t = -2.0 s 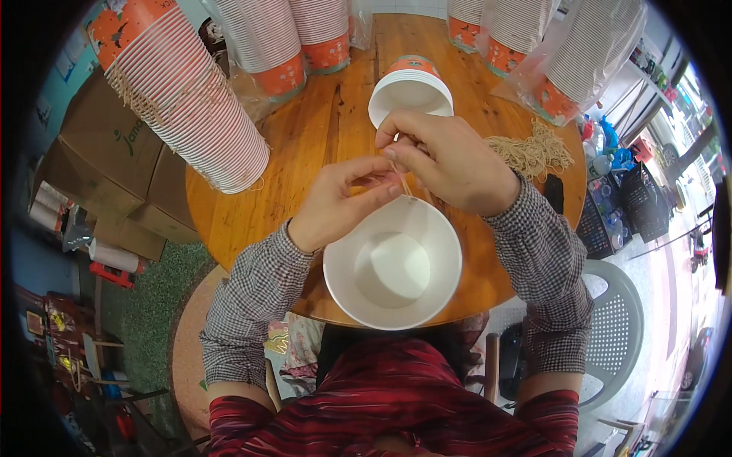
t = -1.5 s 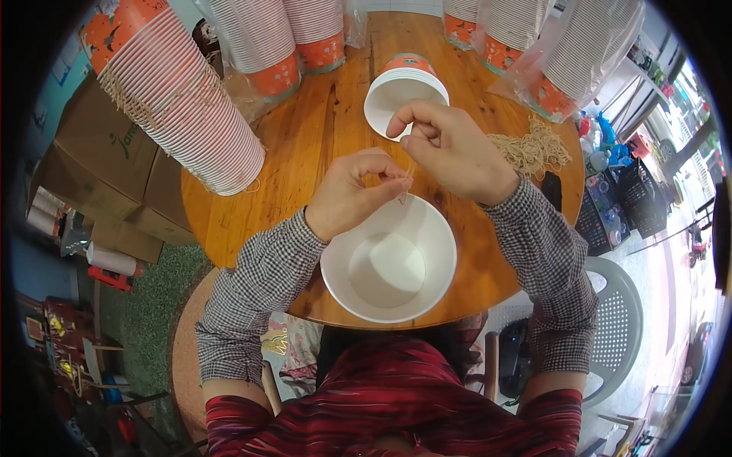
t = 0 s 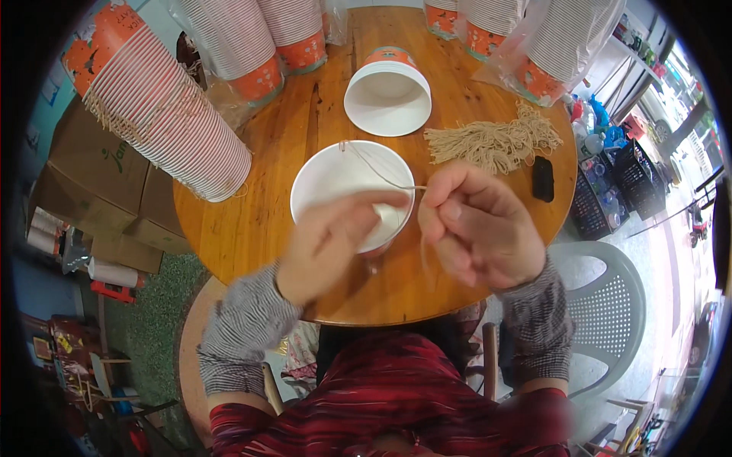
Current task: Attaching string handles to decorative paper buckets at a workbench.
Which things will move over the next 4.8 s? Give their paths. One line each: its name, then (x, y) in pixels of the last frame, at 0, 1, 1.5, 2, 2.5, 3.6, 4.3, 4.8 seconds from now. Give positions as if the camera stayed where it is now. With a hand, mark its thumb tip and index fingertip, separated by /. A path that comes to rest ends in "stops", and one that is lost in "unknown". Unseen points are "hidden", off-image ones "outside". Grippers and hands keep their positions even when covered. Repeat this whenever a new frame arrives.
tan twine string: (403, 186) (412, 213) (412, 212) (411, 211) (411, 194) (404, 180) (394, 168) (413, 172)
left hand: (378, 213)/(395, 200) (338, 285)/(349, 293) (370, 296)/(365, 297) (364, 294)/(363, 287) (352, 250)/(365, 225) (360, 232)/(361, 218) (363, 233)/(370, 222) (361, 229)/(359, 227)
right hand: (448, 202)/(428, 195) (385, 300)/(380, 298) (384, 306)/(386, 298) (380, 298)/(379, 297) (383, 281)/(377, 270) (381, 252)/(384, 250) (376, 238)/(375, 236) (429, 206)/(427, 197)

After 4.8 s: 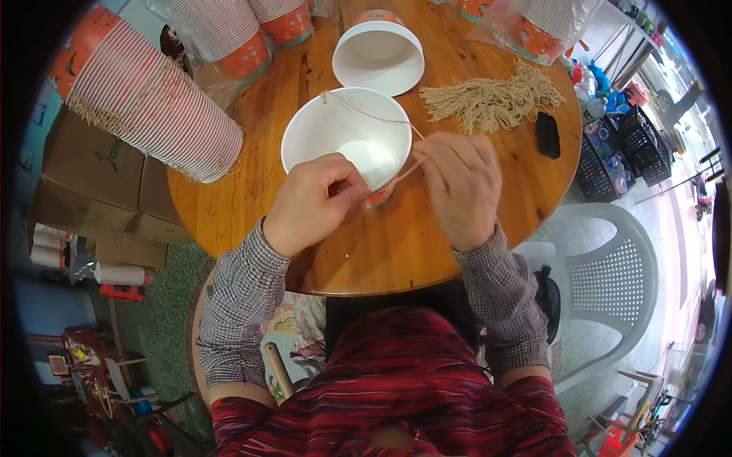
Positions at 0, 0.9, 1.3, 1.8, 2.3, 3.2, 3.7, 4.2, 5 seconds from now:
tan twine string: (409, 126) (351, 128) (371, 123) (363, 131) (371, 137) (359, 134) stops
left hand: (358, 189)/(356, 188) (366, 173)/(366, 155) (373, 178)/(375, 175) (371, 176)/(376, 179) (366, 179)/(370, 172) (356, 175)/(358, 160) (355, 173)/(356, 155) (356, 186)/(356, 178) (353, 179)/(356, 181)
right hand: (429, 160)/(426, 149) (376, 156)/(373, 153) (381, 159)/(386, 160) (402, 178)/(399, 160) (406, 162)/(408, 162) (374, 167)/(371, 173) (372, 185)/(375, 183) (373, 185)/(373, 181) (370, 191)/(369, 175)

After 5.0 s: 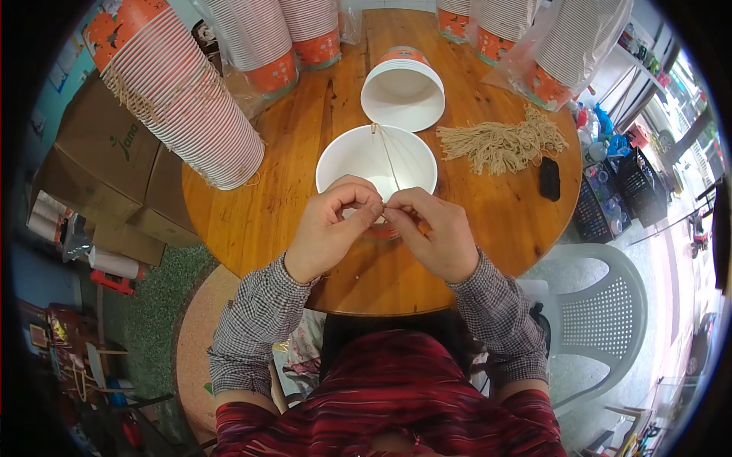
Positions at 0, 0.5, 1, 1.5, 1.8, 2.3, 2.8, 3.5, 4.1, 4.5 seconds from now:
orange paper bucket with white interior: (376, 170) (377, 169) (371, 171) (369, 172) (371, 172) (376, 171) (383, 171) (416, 187) (385, 182) (391, 180)
tan twine string: (391, 167) (393, 167) (396, 169) (399, 166) (401, 166) (400, 164) (410, 157) (465, 179) (420, 198) (427, 198)
left hand: (378, 205)/(380, 208) (381, 216)/(384, 211) (374, 221)/(377, 217) (376, 225)/(379, 219) (379, 229)/(382, 226) (385, 218)/(382, 200) (385, 211)/(383, 211) (432, 240)/(425, 220) (402, 236)/(405, 222) (409, 236)/(414, 226)
right hand: (392, 217)/(393, 203) (397, 213)/(397, 205) (400, 219)/(398, 212) (404, 219)/(406, 211) (404, 214)/(408, 207) (407, 205)/(406, 195) (417, 207)/(408, 197) (479, 158)/(479, 152) (440, 216)/(440, 210) (440, 249)/(442, 238)

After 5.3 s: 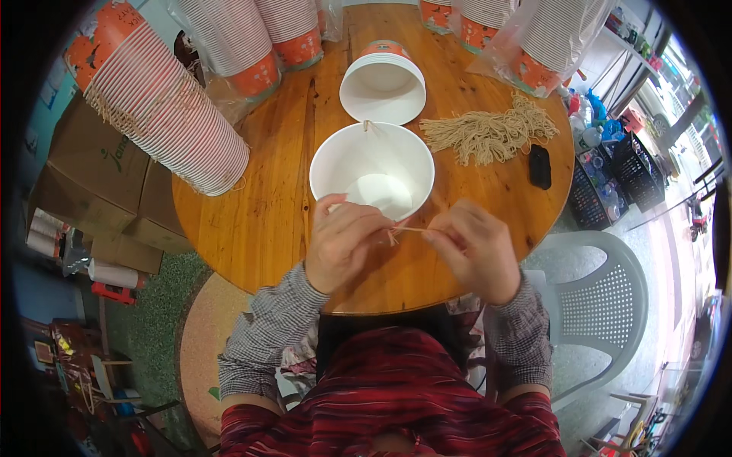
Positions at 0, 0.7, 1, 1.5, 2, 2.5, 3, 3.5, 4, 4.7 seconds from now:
orange paper bucket with white interior: (372, 174) (364, 179) (362, 179) (358, 177) (355, 169) (337, 173) (320, 125) outside hidden hidden
tan twine string: (412, 228) (411, 209) (418, 215) (400, 224) (412, 185) (338, 193) (329, 144) (147, 1) hidden hidden
left hand: (376, 230)/(386, 223) (303, 209)/(322, 202) (305, 211)/(322, 203) (334, 229)/(335, 215) (385, 242)/(399, 218) (278, 172)/(277, 165) (261, 149)/(262, 139) (105, 18)/(113, 16) unknown
right hand: (436, 235)/(439, 227) (409, 158)/(423, 153) (424, 153)/(428, 153) (420, 196)/(416, 201) (410, 221)/(417, 218) (392, 216)/(389, 207) (370, 195)/(373, 189) (362, 159)/(364, 124) (349, 214)/(343, 195) (347, 231)/(337, 214)

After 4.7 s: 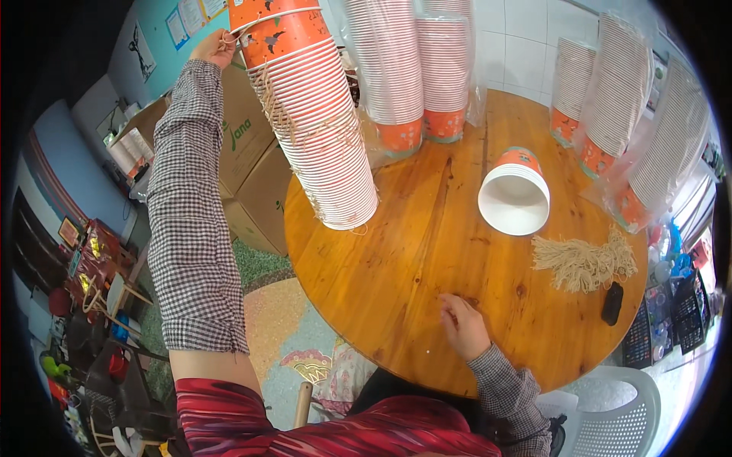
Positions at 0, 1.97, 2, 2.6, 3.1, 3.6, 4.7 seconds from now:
orange paper bucket with white interior: (272, 11) (284, 28) (284, 28) (284, 28) (284, 28) (284, 28) hidden
orange paper bucket with white interior: hidden hidden hidden (515, 204) (511, 202) (496, 202) (463, 217)
short stack of nested orange buckets: (515, 192) (515, 192) (515, 192) (524, 181) (516, 181) (513, 171) (482, 170)
left hand: (228, 29)/(225, 32) (312, 183)/(318, 180) (327, 199)/(334, 194) (485, 206)/(480, 202) (481, 212)/(474, 214) (463, 212)/(457, 214) (441, 253)/(430, 256)
right hand: (447, 313)/(445, 295) (469, 298)/(468, 284) (474, 291)/(472, 279) (533, 230)/(541, 230) (533, 218)/(541, 220) (525, 222)/(532, 225) (573, 239)/(575, 239)

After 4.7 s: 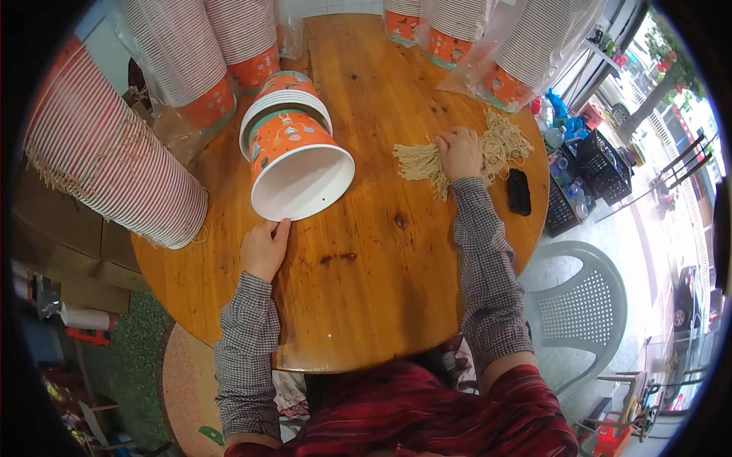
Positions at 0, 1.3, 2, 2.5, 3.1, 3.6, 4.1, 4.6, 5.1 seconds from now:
orange paper bucket with white interior: (297, 167) (304, 160) (304, 160) (274, 160) (282, 170) (290, 171) (290, 172) (283, 178) (272, 183)
tan twine string: hidden (377, 203) (392, 202) (373, 185) (379, 201) (373, 203) (372, 205) (379, 206) (376, 200)
left hand: (290, 219)/(283, 225) (309, 223)/(321, 230) (323, 232)/(320, 226) (316, 216)/(309, 195) (305, 221)/(301, 206) (280, 209)/(284, 206) (288, 212)/(293, 224) (311, 223)/(312, 224) (313, 226)/(314, 221)
right hand: (442, 138)/(445, 137) (339, 232)/(337, 227) (348, 226)/(349, 224) (337, 185)/(331, 189) (331, 217)/(329, 217) (325, 225)/(323, 228) (321, 230)/(321, 228) (325, 223)/(325, 220) (327, 218)/(326, 213)

